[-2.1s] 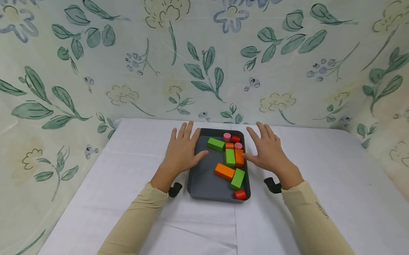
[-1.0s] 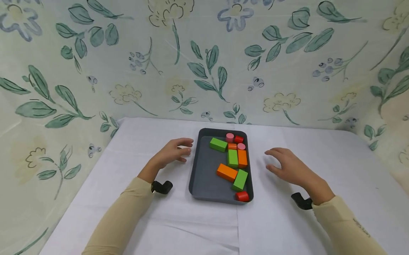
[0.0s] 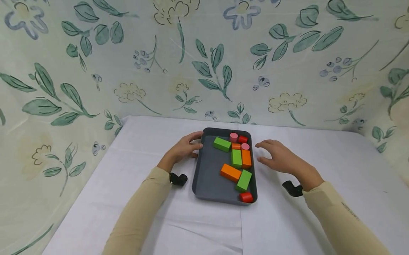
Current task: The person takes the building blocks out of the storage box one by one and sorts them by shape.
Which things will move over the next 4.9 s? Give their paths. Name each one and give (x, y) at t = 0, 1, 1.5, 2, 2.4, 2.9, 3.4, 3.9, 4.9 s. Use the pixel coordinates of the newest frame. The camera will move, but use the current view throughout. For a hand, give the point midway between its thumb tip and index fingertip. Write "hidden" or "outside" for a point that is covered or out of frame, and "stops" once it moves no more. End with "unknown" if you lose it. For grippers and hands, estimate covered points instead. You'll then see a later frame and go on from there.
green rectangular block: (222, 144) (222, 144) (219, 144) (218, 144) (217, 142) (233, 136) (265, 139) (272, 141) (264, 142)
right hand: (259, 153) (227, 138) (220, 143) (220, 143) (218, 141) (233, 136) (266, 139) (273, 141) (265, 142)

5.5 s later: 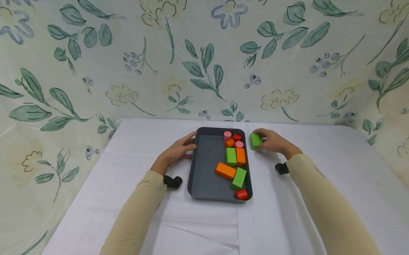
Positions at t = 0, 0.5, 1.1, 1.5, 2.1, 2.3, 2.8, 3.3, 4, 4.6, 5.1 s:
orange rectangular block: (226, 171) (226, 171) (226, 171) (226, 171) (226, 171) (224, 172) (220, 172) (220, 172) (241, 160) (276, 157) (275, 155)
right hand: (258, 141) (258, 141) (257, 137) (239, 146) (230, 171) (229, 171) (221, 174) (220, 175) (241, 160) (276, 158) (276, 154)

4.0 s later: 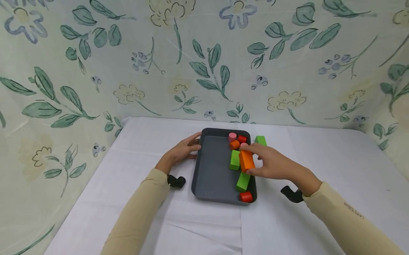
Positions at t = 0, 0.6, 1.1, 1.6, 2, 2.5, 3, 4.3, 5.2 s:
orange rectangular block: (247, 161) (282, 160) (281, 157) (277, 147) (272, 143) stops
right hand: (247, 161) (282, 160) (282, 156) (278, 147) (273, 142) (271, 143) (272, 145) (254, 170) (244, 179)

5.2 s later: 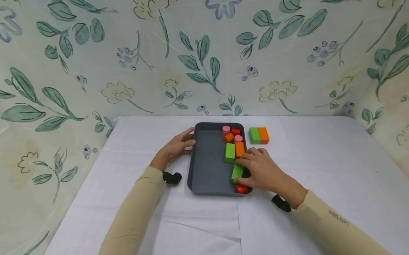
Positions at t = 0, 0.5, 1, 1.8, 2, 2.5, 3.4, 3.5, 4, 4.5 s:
green rectangular block: (237, 173) (235, 171) (234, 170) (256, 151) (270, 147) (282, 145) (279, 138) stops
right hand: (238, 173) (236, 173) (236, 171) (258, 152) (274, 147) (286, 146) (282, 138) stops

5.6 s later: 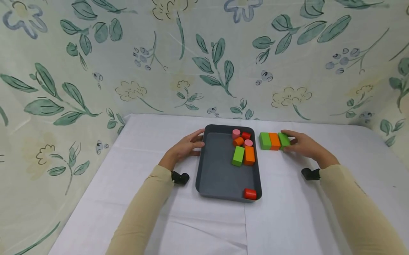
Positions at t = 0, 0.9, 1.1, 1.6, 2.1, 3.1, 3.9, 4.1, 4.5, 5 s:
green rectangular block: (238, 156) (238, 156) (238, 156) (238, 156) (238, 156) (237, 156) (238, 155) (237, 154) (253, 148) (296, 143)
right hand: (286, 141) (285, 141) (285, 140) (283, 123) (261, 131) (240, 155) (241, 156) (240, 155) (257, 149) (299, 145)

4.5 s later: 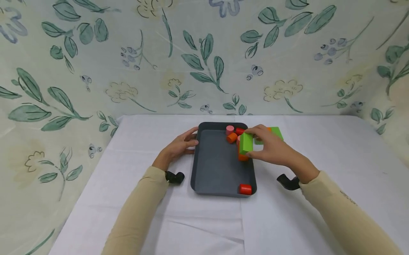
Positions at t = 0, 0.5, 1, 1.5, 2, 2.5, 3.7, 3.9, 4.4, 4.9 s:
green rectangular block: (246, 144) (288, 137) (295, 136) (292, 138) (289, 138) (288, 137) (285, 135) (285, 135) (285, 135) hidden
right hand: (249, 144) (291, 138) (299, 136) (296, 138) (292, 138) (291, 138) (287, 135) (287, 134) (287, 130) (268, 126)

